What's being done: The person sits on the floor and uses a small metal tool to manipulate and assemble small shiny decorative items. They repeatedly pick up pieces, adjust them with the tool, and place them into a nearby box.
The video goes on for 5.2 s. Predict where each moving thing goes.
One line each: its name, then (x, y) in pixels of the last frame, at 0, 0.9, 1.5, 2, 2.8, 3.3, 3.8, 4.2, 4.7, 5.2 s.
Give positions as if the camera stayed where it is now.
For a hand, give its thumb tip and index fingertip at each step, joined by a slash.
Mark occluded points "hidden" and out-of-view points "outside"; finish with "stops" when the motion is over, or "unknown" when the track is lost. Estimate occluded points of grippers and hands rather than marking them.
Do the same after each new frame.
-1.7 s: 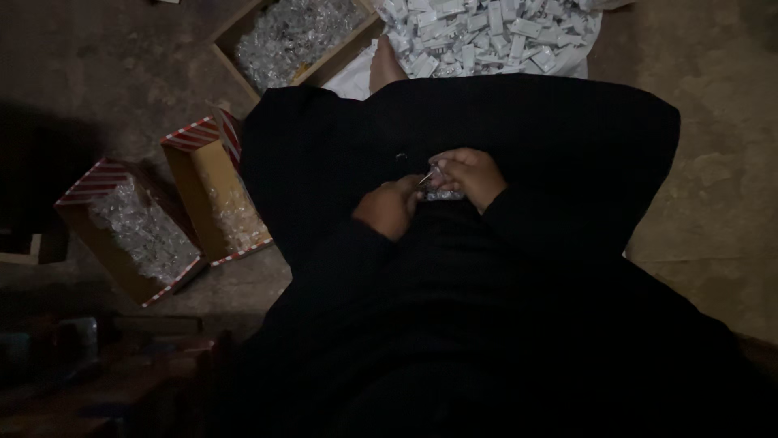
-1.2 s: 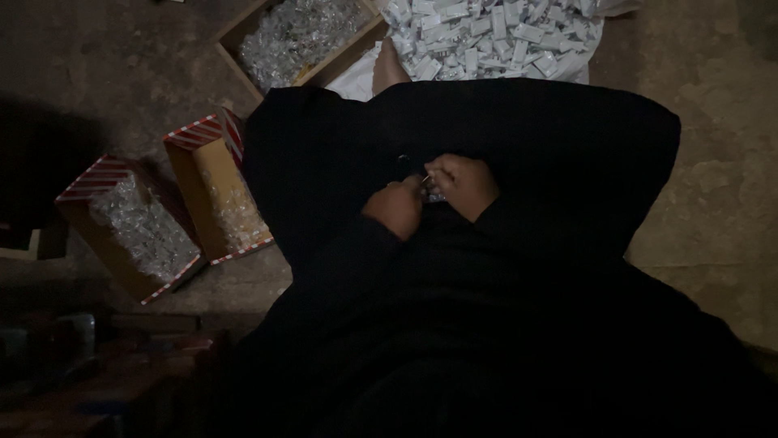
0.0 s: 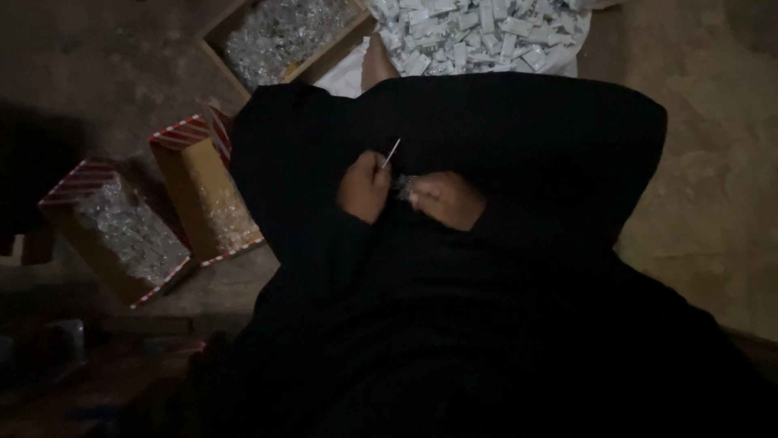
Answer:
small thin metal tool: (390, 153) (428, 186) (393, 164) (399, 167) (404, 175) (406, 173) (407, 171) (408, 170) (399, 170) (401, 169)
left hand: (380, 175)/(384, 174) (424, 198)/(420, 202) (401, 171)/(408, 166) (403, 178)/(403, 185) (409, 186)/(408, 185) (233, 164)/(225, 160) (290, 156)/(281, 142) (400, 179)/(396, 175) (411, 174)/(411, 181) (410, 179)/(410, 176)
right hand: (413, 200)/(422, 215) (424, 189)/(422, 191) (425, 170)/(423, 162) (424, 168)/(415, 174) (420, 180)/(417, 178) (438, 178)/(436, 169) (437, 158)/(432, 152) (437, 157)/(429, 151) (427, 173)/(424, 176) (435, 168)/(432, 171)

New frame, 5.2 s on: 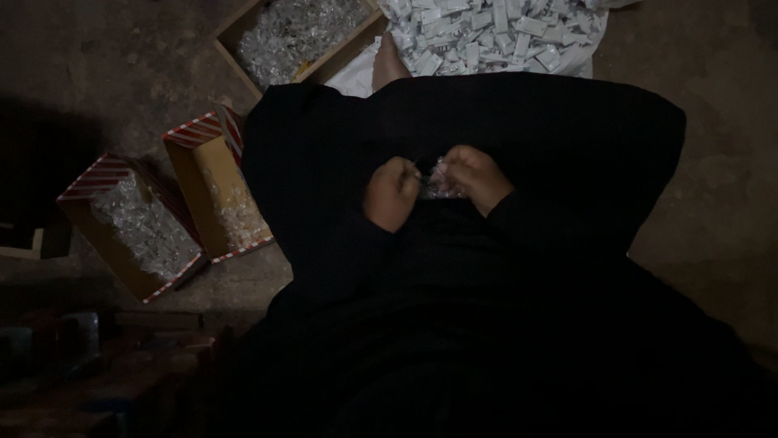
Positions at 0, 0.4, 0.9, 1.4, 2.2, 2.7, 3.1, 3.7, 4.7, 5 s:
small thin metal tool: (409, 167) (411, 166) (410, 168) (429, 181) (424, 180) (425, 169) (421, 166) (422, 168) (423, 172) (418, 176)
small clear shiny piece: (440, 168) (431, 174) (430, 181) (432, 185) hidden hidden hidden hidden (429, 178) (426, 179)
left hand: (418, 177)/(418, 174) (423, 175)/(426, 180) (423, 180)/(424, 182) (430, 184)/(428, 186) (421, 183)/(421, 182) (421, 180)/(414, 180) (420, 176)/(416, 175) (445, 209)/(449, 208) (424, 184)/(422, 191) (423, 189)/(419, 193)
right hand: (443, 166)/(441, 169) (439, 168)/(438, 171) (431, 178)/(431, 169) (436, 188)/(432, 194) (431, 174)/(427, 177) (425, 180)/(429, 192) (421, 192)/(428, 195) (436, 183)/(432, 181) stops

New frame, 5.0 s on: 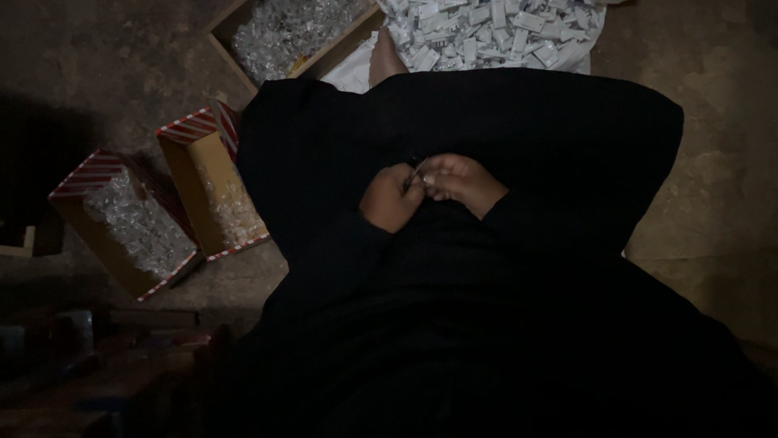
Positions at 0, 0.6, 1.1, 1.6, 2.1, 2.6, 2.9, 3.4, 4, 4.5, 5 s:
small thin metal tool: (413, 175) (393, 155) (394, 157) (395, 159) (395, 162) (402, 159) (409, 167) (417, 177) (424, 184) (432, 178) (425, 176)
left hand: (419, 189)/(415, 192) (396, 173)/(401, 171) (204, 185)/(191, 174) (359, 189)/(356, 195) (404, 175)/(406, 175) (411, 175)/(420, 173) (420, 179)/(422, 182) (428, 183)/(422, 188) (426, 189)/(421, 189) (421, 191)/(426, 191) (418, 188)/(417, 193)
right hand: (430, 176)/(423, 177) (437, 182)/(431, 172) (439, 167)/(436, 157) (449, 167)/(448, 162) (439, 179)/(436, 172) (437, 174)/(433, 174) (434, 179)/(435, 180) (431, 180)/(429, 178) (433, 186)/(428, 186) (440, 167)/(435, 169) (437, 171)/(432, 171)

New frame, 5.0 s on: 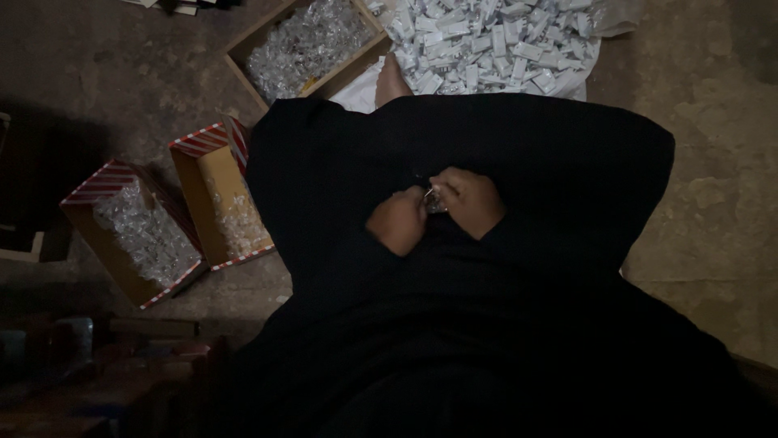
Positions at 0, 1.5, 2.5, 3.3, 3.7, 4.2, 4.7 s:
small thin metal tool: (429, 192) (432, 199) (409, 183) (414, 187) (421, 185) hidden hidden
left hand: (421, 203)/(420, 208) (426, 210)/(423, 210) (418, 193)/(420, 196) (415, 197)/(415, 201) (418, 198)/(415, 204) (357, 182)/(365, 178) (208, 216)/(197, 210)
right hand: (440, 188)/(435, 187) (432, 209)/(431, 212) (430, 190)/(428, 185) (425, 195)/(425, 188) (427, 201)/(427, 205) (428, 193)/(424, 187) (432, 192)/(429, 184)

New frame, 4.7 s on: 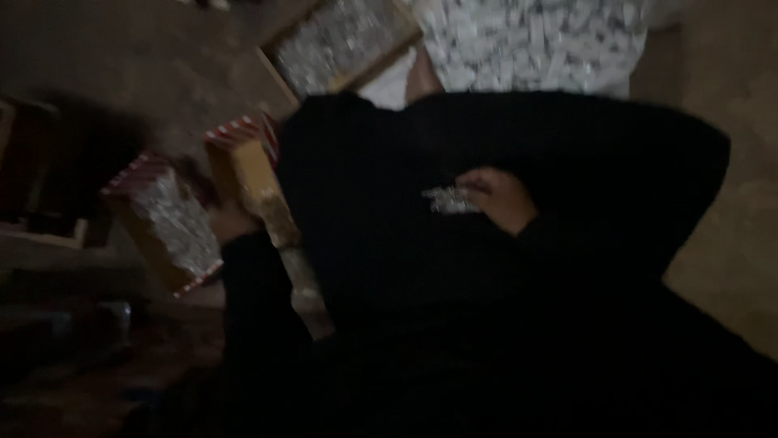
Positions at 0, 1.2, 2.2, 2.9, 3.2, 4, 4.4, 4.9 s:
small clear shiny piece: hidden (461, 195) (458, 195) (455, 213) (448, 205) hidden hidden hidden
left hand: (242, 205)/(232, 199) (456, 202)/(451, 198) (437, 194)/(443, 182) (452, 213)/(454, 209) (428, 184)/(427, 181) (287, 168)/(285, 162) (444, 132)/(451, 112) (456, 195)/(456, 193)
right hand: (464, 192)/(461, 183) (463, 195)/(459, 190) (468, 195)/(463, 193) (459, 210)/(456, 179) (462, 212)/(454, 178) (476, 217)/(477, 211) (472, 210)/(474, 204) (476, 188)/(471, 189)

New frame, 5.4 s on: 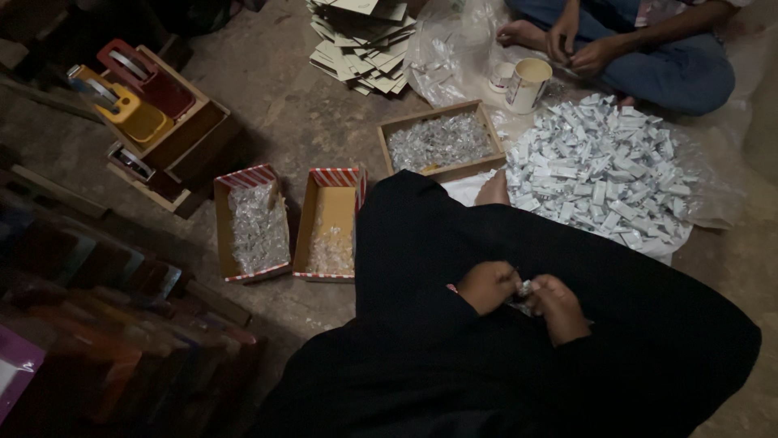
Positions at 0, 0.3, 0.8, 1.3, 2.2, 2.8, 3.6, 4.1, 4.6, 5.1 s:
small thin metal tool: hidden hidden hidden hidden (518, 287) (504, 270) (486, 248) (519, 294) (521, 284) (513, 280)
small clear shiny piece: (526, 287) (525, 287) (529, 283) (515, 285) (530, 284) (524, 289) hidden hidden hidden (515, 298)
left hand: (516, 281)/(517, 284) (518, 281)/(518, 284) (520, 281)/(517, 284) (513, 283)/(509, 281) (511, 293)/(518, 289) (515, 290)/(510, 289) (488, 257)/(484, 259) (514, 301)/(499, 298) (516, 298)/(515, 300) (514, 296)/(512, 298)
right hand: (534, 284)/(526, 286) (531, 285)/(525, 287) (533, 281)/(529, 281) (513, 290)/(514, 279) (541, 277)/(531, 281) (526, 285)/(525, 274) (502, 325)/(506, 331) (515, 312)/(511, 311) (524, 293)/(520, 292) (522, 296)/(518, 295)

